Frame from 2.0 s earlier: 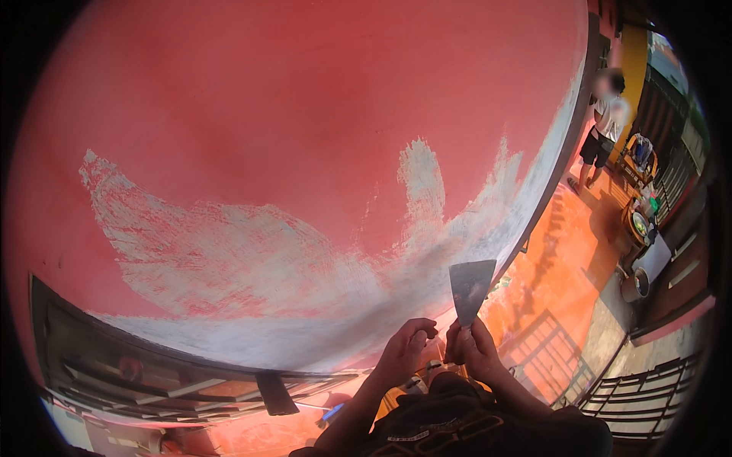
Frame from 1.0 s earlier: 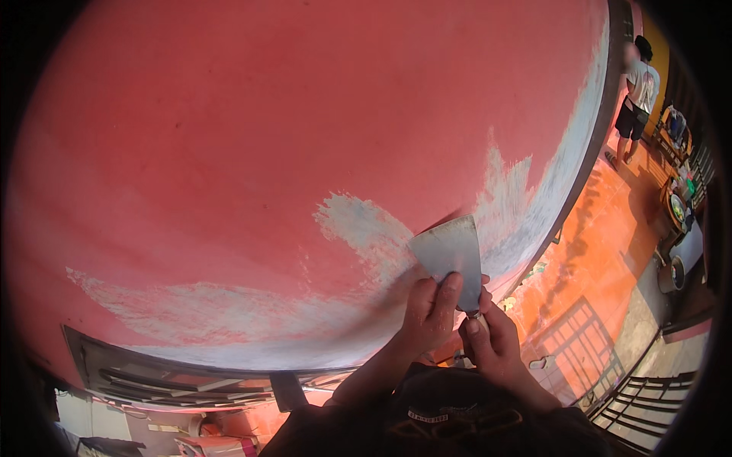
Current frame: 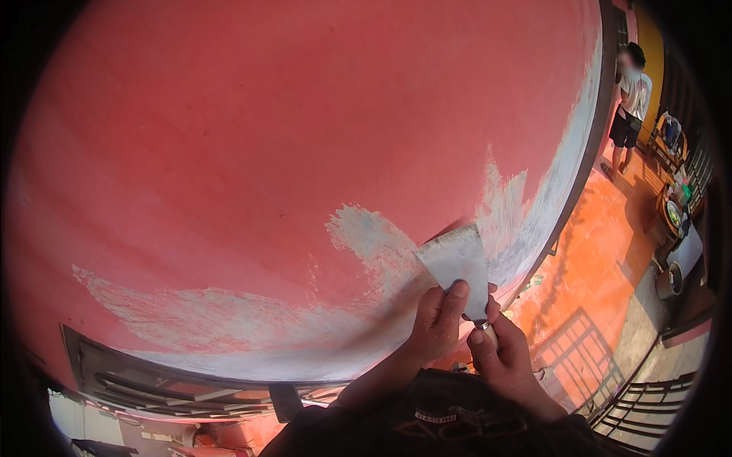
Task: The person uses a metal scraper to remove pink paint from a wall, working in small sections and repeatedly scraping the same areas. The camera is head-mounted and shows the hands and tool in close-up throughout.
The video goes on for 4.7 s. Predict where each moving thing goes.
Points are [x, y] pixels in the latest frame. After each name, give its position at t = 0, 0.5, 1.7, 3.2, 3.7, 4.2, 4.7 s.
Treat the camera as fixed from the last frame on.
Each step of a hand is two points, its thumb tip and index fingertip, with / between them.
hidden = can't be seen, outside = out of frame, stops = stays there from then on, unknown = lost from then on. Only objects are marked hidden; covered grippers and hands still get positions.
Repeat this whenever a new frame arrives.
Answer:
metal scraper with wooden handle: [464, 282] [468, 283] [466, 271] [464, 250] [463, 246] [456, 240] [460, 250]
left hand: [458, 283]/[489, 288] [462, 283]/[493, 287] [462, 269]/[491, 274] [448, 250]/[488, 252] [449, 250]/[494, 251] [443, 247]/[486, 243] [444, 249]/[491, 251]
right hand: [475, 336]/[480, 293] [479, 337]/[483, 293] [479, 327]/[477, 282] [479, 323]/[472, 262] [481, 326]/[474, 267] [476, 323]/[464, 269] [477, 323]/[462, 281]

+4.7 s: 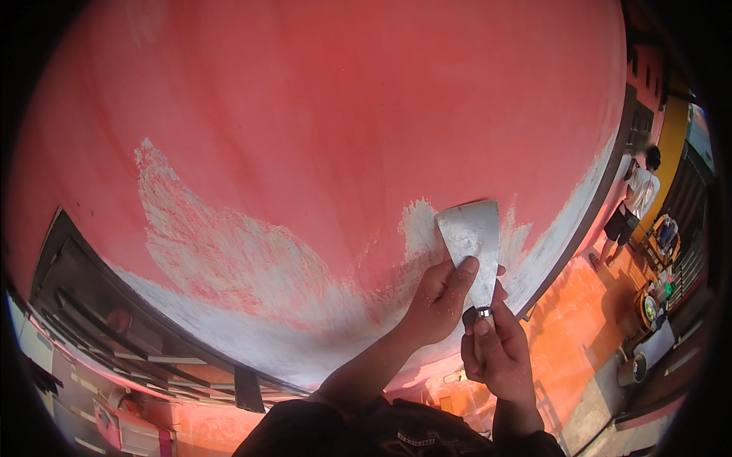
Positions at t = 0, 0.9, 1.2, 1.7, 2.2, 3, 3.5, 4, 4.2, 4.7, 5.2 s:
metal scraper with wooden handle: [477, 262] [478, 261] [479, 257] [474, 248] [477, 250] [475, 256] [485, 249] [488, 252] [485, 251] [476, 246] [476, 235]
left hand: [470, 255]/[497, 269] [470, 257]/[495, 266] [472, 252]/[496, 260] [467, 247]/[493, 258] [471, 250]/[499, 259] [466, 252]/[492, 262] [478, 248]/[505, 258] [479, 249]/[507, 257] [476, 246]/[505, 253] [468, 246]/[497, 252] [469, 235]/[497, 242]
right hand: [480, 320]/[471, 289] [483, 318]/[475, 284] [485, 311]/[473, 286] [479, 316]/[482, 269] [481, 312]/[482, 270] [475, 321]/[473, 275] [491, 315]/[484, 279] [494, 313]/[484, 290] [491, 310]/[481, 298] [481, 313]/[475, 279] [484, 299]/[473, 280]

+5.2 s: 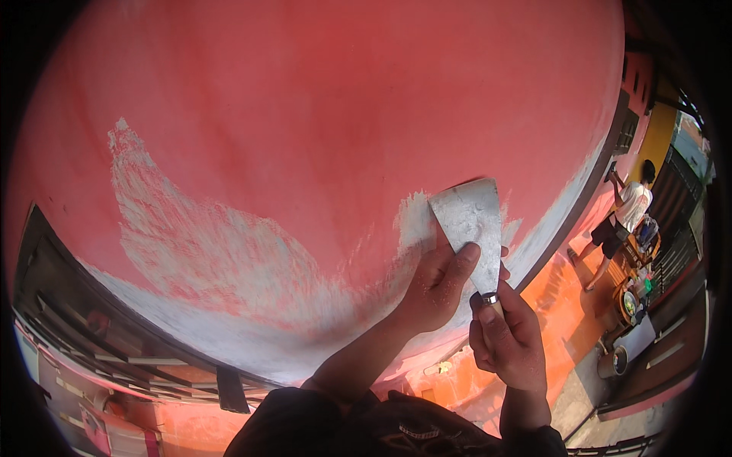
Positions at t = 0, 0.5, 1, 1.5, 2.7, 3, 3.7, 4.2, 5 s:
right hand: [486, 310]/[474, 289] [491, 316]/[481, 279] [488, 307]/[476, 289] [489, 308]/[479, 281] [484, 307]/[475, 291] [484, 306]/[473, 287] [481, 310]/[472, 278] [475, 315]/[474, 270] [471, 315]/[465, 275]

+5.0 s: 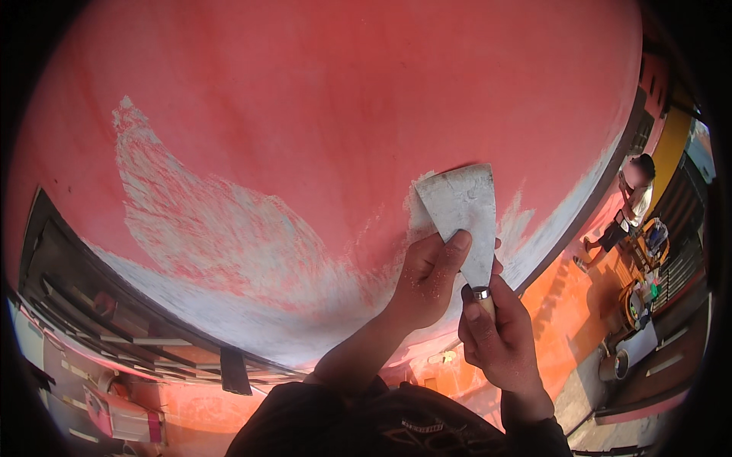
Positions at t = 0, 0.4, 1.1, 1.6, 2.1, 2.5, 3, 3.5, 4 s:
metal scraper with wooden handle: [469, 234] [467, 237] [462, 240] [462, 248] [465, 247] [470, 240] [477, 245] [479, 240] [476, 246]
left hand: [461, 231]/[490, 240] [458, 230]/[487, 242] [458, 232]/[479, 249] [458, 235]/[476, 251] [461, 236]/[477, 248] [465, 234]/[486, 249] [472, 233]/[492, 248] [472, 227]/[493, 242] [468, 239]/[489, 252]
right hand: [470, 307]/[466, 264] [469, 309]/[461, 280] [463, 311]/[448, 285] [459, 319]/[451, 280] [461, 317]/[450, 299] [465, 318]/[458, 286] [474, 315]/[464, 287] [481, 307]/[469, 271] [475, 314]/[464, 289]

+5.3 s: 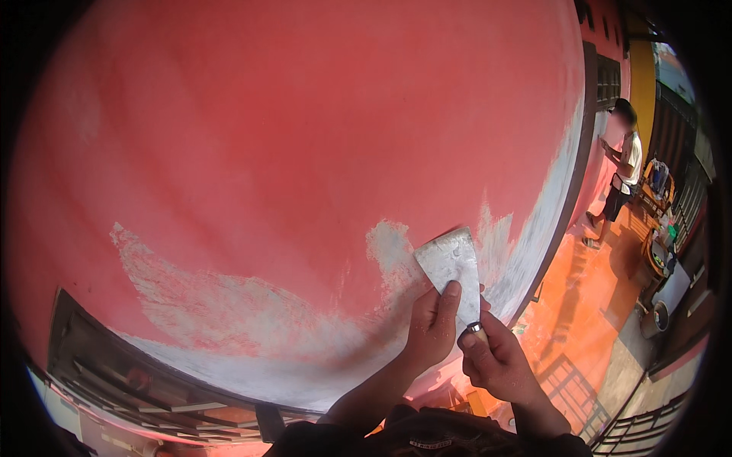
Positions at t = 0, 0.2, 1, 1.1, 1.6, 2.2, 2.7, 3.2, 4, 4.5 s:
metal scraper with wooden handle: [459, 283] [451, 260] [438, 302] [438, 302] [431, 297] [419, 282] [432, 302] [416, 275] [432, 297] [433, 292]
left hand: [452, 276]/[479, 282] [442, 265]/[474, 272] [438, 293]/[449, 276] [435, 292]/[447, 276] [426, 286]/[439, 271] [419, 275]/[434, 260] [427, 286]/[441, 273] [416, 268]/[432, 255] [426, 277]/[441, 263] [431, 278]/[445, 266]
right hand: [467, 334]/[461, 303] [460, 330]/[454, 294] [473, 345]/[470, 305] [474, 342]/[467, 304] [474, 334]/[462, 298] [473, 330]/[458, 291] [472, 338]/[461, 302] [466, 324]/[454, 284] [472, 335]/[463, 297] [474, 335]/[465, 295]

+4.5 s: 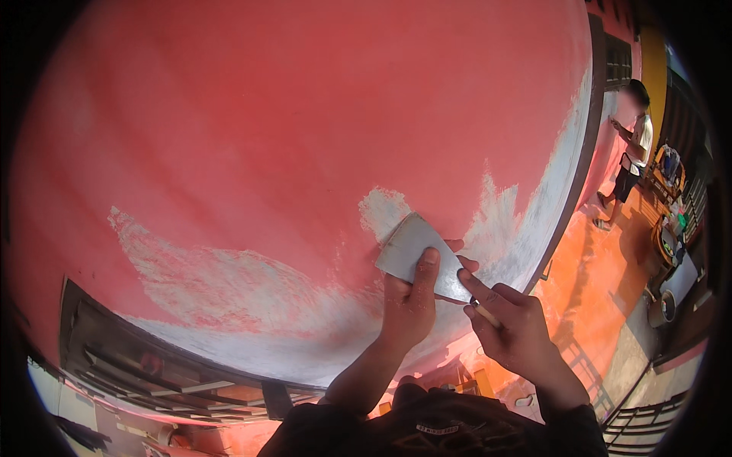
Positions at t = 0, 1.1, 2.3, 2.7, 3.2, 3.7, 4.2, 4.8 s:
metal scraper with wooden handle: [432, 266] [431, 259] [422, 256] [414, 242] [419, 255] [423, 256] [419, 238] [423, 251]
left hand: [429, 251]/[445, 239] [430, 243]/[448, 229] [417, 235]/[443, 226] [412, 225]/[435, 215] [411, 232]/[435, 223] [419, 237]/[440, 228] [412, 219]/[439, 213] [422, 237]/[442, 228]
right hand: [475, 313]/[466, 270] [474, 305]/[465, 262] [472, 305]/[459, 260] [464, 297]/[453, 248] [469, 306]/[456, 261] [471, 307]/[458, 261] [469, 293]/[457, 245] [466, 302]/[456, 258]

